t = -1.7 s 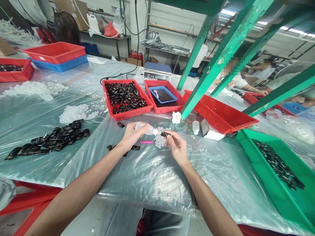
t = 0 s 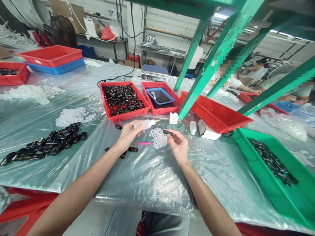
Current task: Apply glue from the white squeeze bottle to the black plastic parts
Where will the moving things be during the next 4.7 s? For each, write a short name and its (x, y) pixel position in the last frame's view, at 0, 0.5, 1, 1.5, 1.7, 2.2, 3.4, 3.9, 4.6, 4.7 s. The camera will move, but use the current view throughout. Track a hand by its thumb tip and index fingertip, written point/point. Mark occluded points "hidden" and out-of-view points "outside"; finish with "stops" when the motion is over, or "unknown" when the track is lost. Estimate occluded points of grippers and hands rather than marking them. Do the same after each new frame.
white squeeze glue bottle: (145, 125) (143, 128) (140, 132) (140, 128) stops
black plastic part: (167, 132) (165, 133) (167, 133) (165, 133) (163, 134) (156, 140) (161, 165) (38, 142) hidden hidden
black plastic part: hidden hidden hidden (125, 139) (125, 139) (125, 139) (125, 139) (125, 139) (130, 138) (143, 137)
left hand: (147, 124)/(146, 124) (147, 133)/(141, 127) (148, 131)/(146, 130) (157, 161)/(156, 164) (158, 149)/(158, 153) (156, 134)/(155, 138) (154, 165)/(158, 160) (51, 135)/(50, 136) (132, 140)/(135, 140) (145, 139)/(146, 138)
right hand: (167, 134)/(166, 131) (165, 135)/(165, 134) (165, 134)/(168, 134) (164, 135)/(167, 134) (161, 136)/(164, 135) (157, 141)/(157, 139) (158, 141)/(157, 138) stops

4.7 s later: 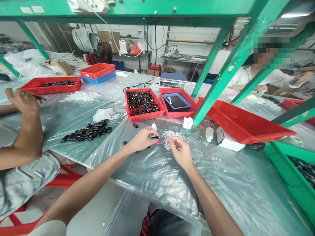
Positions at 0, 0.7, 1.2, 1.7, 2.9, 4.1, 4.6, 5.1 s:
white squeeze glue bottle: (154, 127) (154, 127) (154, 127) (154, 127) (156, 124) (161, 131) (156, 128) (156, 127)
black plastic part: (155, 137) (173, 138) (174, 137) (171, 136) (175, 134) (176, 135) (174, 136) (173, 137)
left hand: (156, 139)/(157, 138) (171, 136)/(170, 136) (167, 136)/(168, 136) (165, 132)/(167, 133) (159, 128)/(159, 124) (161, 126)/(161, 131) stops
right hand: (169, 140)/(167, 139) (173, 138)/(171, 136) (173, 138)/(173, 137) (169, 139)/(170, 136) (173, 137)/(174, 136) (175, 136)/(177, 135) (174, 138)/(174, 135) (173, 139)/(172, 136)

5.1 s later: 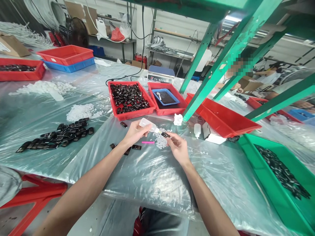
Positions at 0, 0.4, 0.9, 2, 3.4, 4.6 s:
black plastic part: (166, 135) (166, 135) (166, 135) (166, 133) (168, 133) (171, 130)
left hand: (153, 124)/(152, 128) (153, 125)/(152, 128) (154, 125)/(151, 129) (153, 124)/(152, 127) (153, 125)/(153, 127) (150, 126)/(146, 120)
right hand: (167, 138)/(164, 134) (167, 137)/(164, 133) (167, 138)/(164, 134) (169, 135)/(166, 132) (169, 137)/(168, 131) (172, 133)/(173, 129)

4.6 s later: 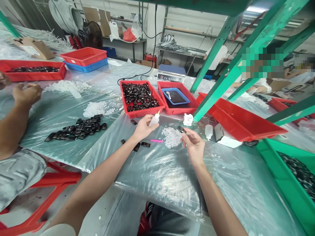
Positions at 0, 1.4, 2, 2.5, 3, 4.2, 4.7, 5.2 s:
black plastic part: (182, 130) (180, 131) (177, 132) (175, 133) (173, 133) (172, 137) stops
left hand: (159, 124)/(155, 119) (160, 136)/(161, 138) (166, 139)/(165, 137) (171, 133)/(170, 130) (171, 130)/(169, 131) (171, 134)/(168, 135) (171, 135)/(168, 136) (171, 132)/(167, 137)

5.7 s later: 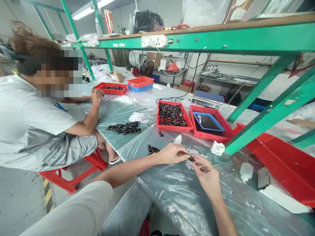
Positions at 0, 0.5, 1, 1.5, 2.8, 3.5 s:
black plastic part: (191, 159) (123, 128) hidden hidden hidden hidden
black plastic part: hidden (167, 156) (167, 156) (166, 155) (207, 170) (208, 183)
left hand: (189, 157)/(188, 158) (124, 122)/(124, 127) (117, 197)/(121, 181) (111, 216)/(120, 199) (112, 216)/(121, 207) (111, 217)/(120, 208)
right hand: (191, 161)/(193, 155) (187, 161)/(186, 158) (178, 156)/(180, 159) (167, 158)/(164, 158) (200, 170)/(199, 166) (201, 180)/(199, 180)

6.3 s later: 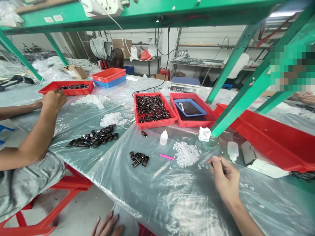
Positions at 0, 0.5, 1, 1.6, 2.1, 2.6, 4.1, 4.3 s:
white squeeze glue bottle: (164, 138) (164, 138) (163, 138) (159, 138) (159, 132) (160, 135) stops
black plastic part: (222, 168) (201, 145) (190, 146) (184, 145) (184, 146) (182, 147) stops
right hand: (212, 155)/(211, 166) (200, 140)/(198, 141) (187, 146)/(188, 143) (184, 148)/(184, 144) (185, 149)/(183, 145) (183, 150)/(181, 145) stops

